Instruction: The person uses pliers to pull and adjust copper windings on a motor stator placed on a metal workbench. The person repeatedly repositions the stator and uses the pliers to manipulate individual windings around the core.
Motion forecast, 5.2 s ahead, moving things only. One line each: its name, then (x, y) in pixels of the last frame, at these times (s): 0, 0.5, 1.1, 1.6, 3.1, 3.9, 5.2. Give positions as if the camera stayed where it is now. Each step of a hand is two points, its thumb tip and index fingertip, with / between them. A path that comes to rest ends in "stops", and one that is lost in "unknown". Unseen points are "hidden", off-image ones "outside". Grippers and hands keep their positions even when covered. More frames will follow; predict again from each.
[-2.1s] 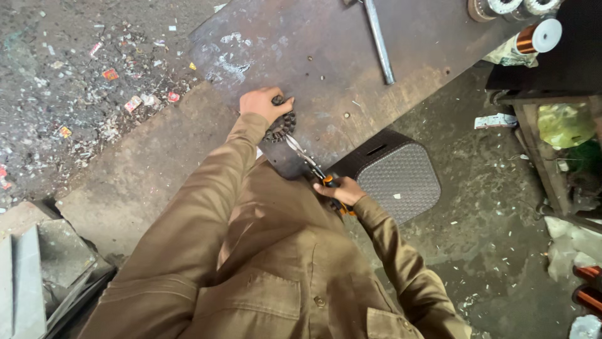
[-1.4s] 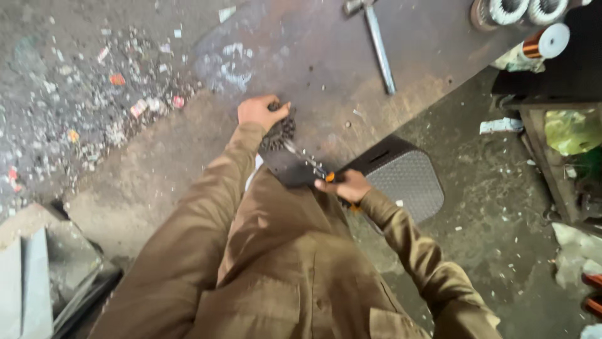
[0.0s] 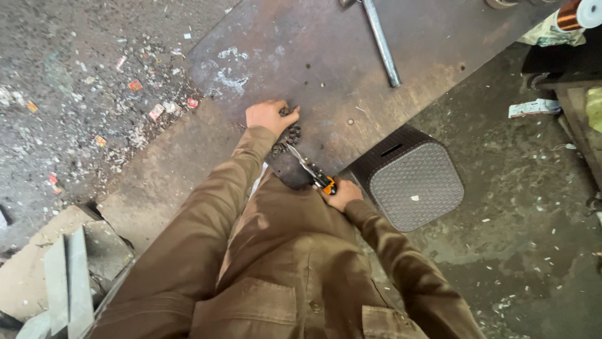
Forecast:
dark round motor stator: (284, 132) (287, 134) (285, 126) (280, 127) (297, 127) stops
black and orange pliers: (312, 171) (315, 176) (311, 169) (308, 167) (322, 168) (323, 166) (328, 174)
left hand: (298, 111)/(285, 113) (303, 116)/(288, 113) (301, 107)/(287, 107) (298, 112)/(284, 108) (311, 108)/(296, 109) stops
right hand: (316, 190)/(331, 186) (317, 191)/(330, 185) (309, 185)/(323, 182) (310, 186)/(325, 181) (321, 183)/(335, 181) (325, 184)/(336, 176) (332, 199)/(341, 192)

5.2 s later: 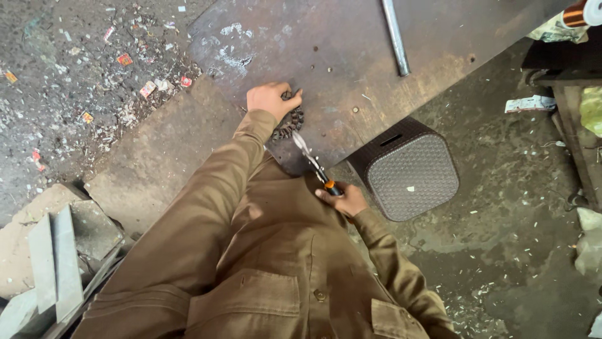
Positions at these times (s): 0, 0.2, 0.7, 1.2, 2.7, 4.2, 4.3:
dark round motor stator: (286, 116) (284, 116) (285, 117) (286, 120) (286, 113) (289, 137) (289, 137)
black and orange pliers: (317, 169) (318, 166) (318, 171) (321, 164) (308, 157) (348, 154) (359, 149)
left hand: (301, 95)/(288, 95) (300, 95)/(286, 95) (299, 93)/(286, 93) (296, 91)/(282, 91) (304, 93)/(290, 92) (375, 178)/(365, 158) (383, 179)/(368, 163)
right hand: (319, 195)/(329, 188) (318, 188)/(329, 181) (322, 191)/(331, 182) (320, 178)/(331, 167) (304, 174)/(326, 171) (353, 189)/(366, 169) (355, 181)/(364, 164)

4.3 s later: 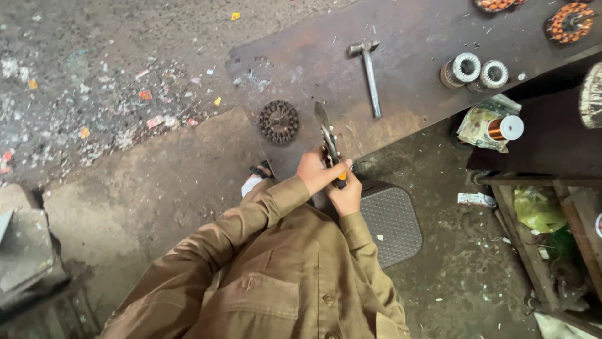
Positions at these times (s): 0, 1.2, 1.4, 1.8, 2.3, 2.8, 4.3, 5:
black and orange pliers: (330, 148) (313, 175) (315, 174) stops
left hand: (348, 165)/(337, 160) (292, 105)/(289, 108) (292, 109)/(288, 113) (289, 113)/(285, 116) stops
right hand: (326, 179)/(334, 168) (318, 196)/(333, 192) (323, 196)/(335, 191) (325, 197)/(338, 190) (324, 197)/(338, 189) (322, 201)/(334, 192) (319, 195)/(334, 196) (324, 192)/(335, 186)

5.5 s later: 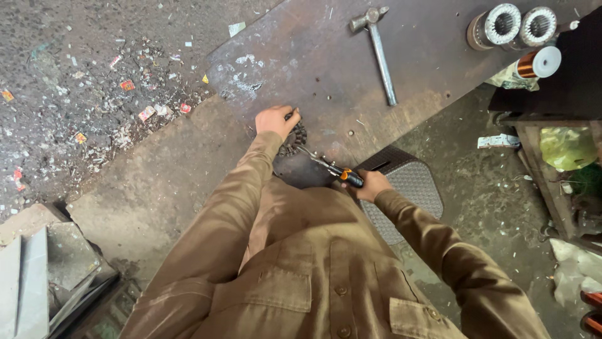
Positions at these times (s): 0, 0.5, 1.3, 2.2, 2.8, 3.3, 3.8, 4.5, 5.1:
dark round motor stator: (290, 135) (288, 133) (291, 140) (294, 139) (296, 139) (298, 135) (303, 133) (309, 115) (306, 117)
black and orange pliers: (335, 170) (330, 170) (328, 178) (332, 174) (333, 175) (346, 176) (357, 158) (368, 140) (358, 141)
left hand: (299, 110)/(292, 112) (300, 114)/(293, 116) (302, 118)/(294, 121) (302, 115)/(294, 119) (298, 111)/(291, 114) (305, 106)/(298, 110) (310, 107)/(303, 111) (321, 87)/(312, 90) (319, 91)/(304, 93)
right hand: (345, 185)/(356, 176) (344, 194)/(355, 187) (338, 194)/(346, 187) (350, 195)/(352, 180) (342, 190)/(347, 173) (359, 196)/(366, 186) (375, 183)/(382, 178) (378, 162)/(386, 162) (367, 160)/(373, 156)

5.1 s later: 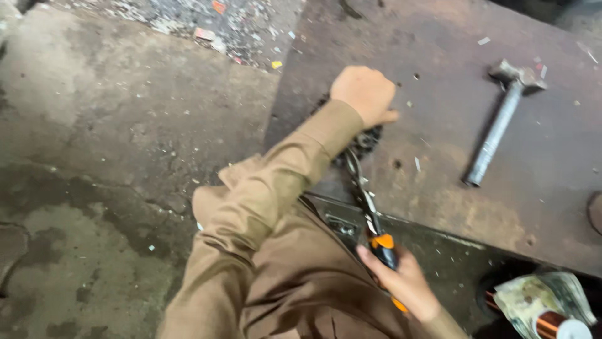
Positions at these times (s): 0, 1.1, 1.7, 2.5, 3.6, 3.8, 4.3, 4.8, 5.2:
dark round motor stator: (350, 130) (350, 123) (353, 119) (336, 117) (336, 130) (339, 132) (344, 141) (354, 135) (337, 146)
black and orange pliers: (372, 219) (373, 231) (373, 228) (391, 197) (371, 191) (373, 191) (371, 180) (366, 183) (355, 193)
left hand: (393, 115)/(375, 103) (389, 90)/(372, 88) (393, 86)/(372, 80) (370, 64)/(347, 70) (371, 81)/(354, 80) (372, 82)/(356, 81) (372, 97)/(352, 97) (388, 94)/(366, 91) (374, 89)/(352, 88)
right hand: (361, 249)/(369, 256) (359, 277)/(354, 266) (371, 271)/(368, 275) (392, 229)/(398, 227) (375, 232)/(383, 216) (370, 229)/(384, 218) (375, 211)/(392, 200) (365, 216)/(380, 206) (358, 214)/(371, 207)

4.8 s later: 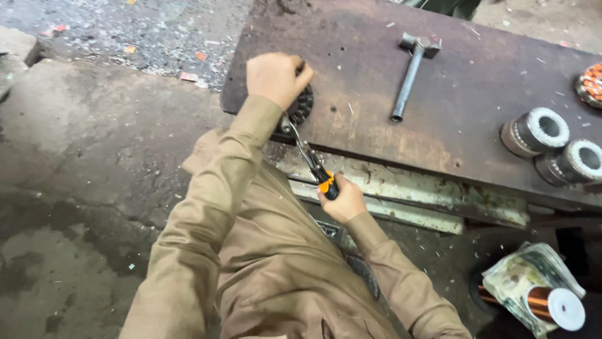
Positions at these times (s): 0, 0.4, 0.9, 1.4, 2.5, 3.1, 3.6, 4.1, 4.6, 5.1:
dark round motor stator: (291, 104) (280, 115) (285, 103) (285, 101) (284, 105) (284, 105) (287, 107) (294, 108) (303, 114) (300, 115)
black and orange pliers: (314, 163) (308, 177) (317, 167) (304, 167) (304, 176) (306, 176) (300, 172) (326, 185) (332, 187) (343, 180)
left hand: (305, 67)/(293, 71) (296, 65)/(285, 72) (302, 66)/(292, 72) (305, 69)/(293, 75) (303, 74)/(290, 80) (304, 74)/(294, 78) (303, 69)/(294, 75) (319, 81)/(310, 79) (331, 94)/(320, 91) (327, 90)/(318, 88)
right hand: (317, 192)/(329, 184) (313, 195)/(323, 188) (324, 194)/(336, 187) (310, 193)/(322, 183) (313, 207)/(323, 195) (307, 204)/(317, 192) (299, 191)/(312, 179) (318, 218)/(322, 208) (330, 219)/(334, 209) (343, 205)/(354, 212)

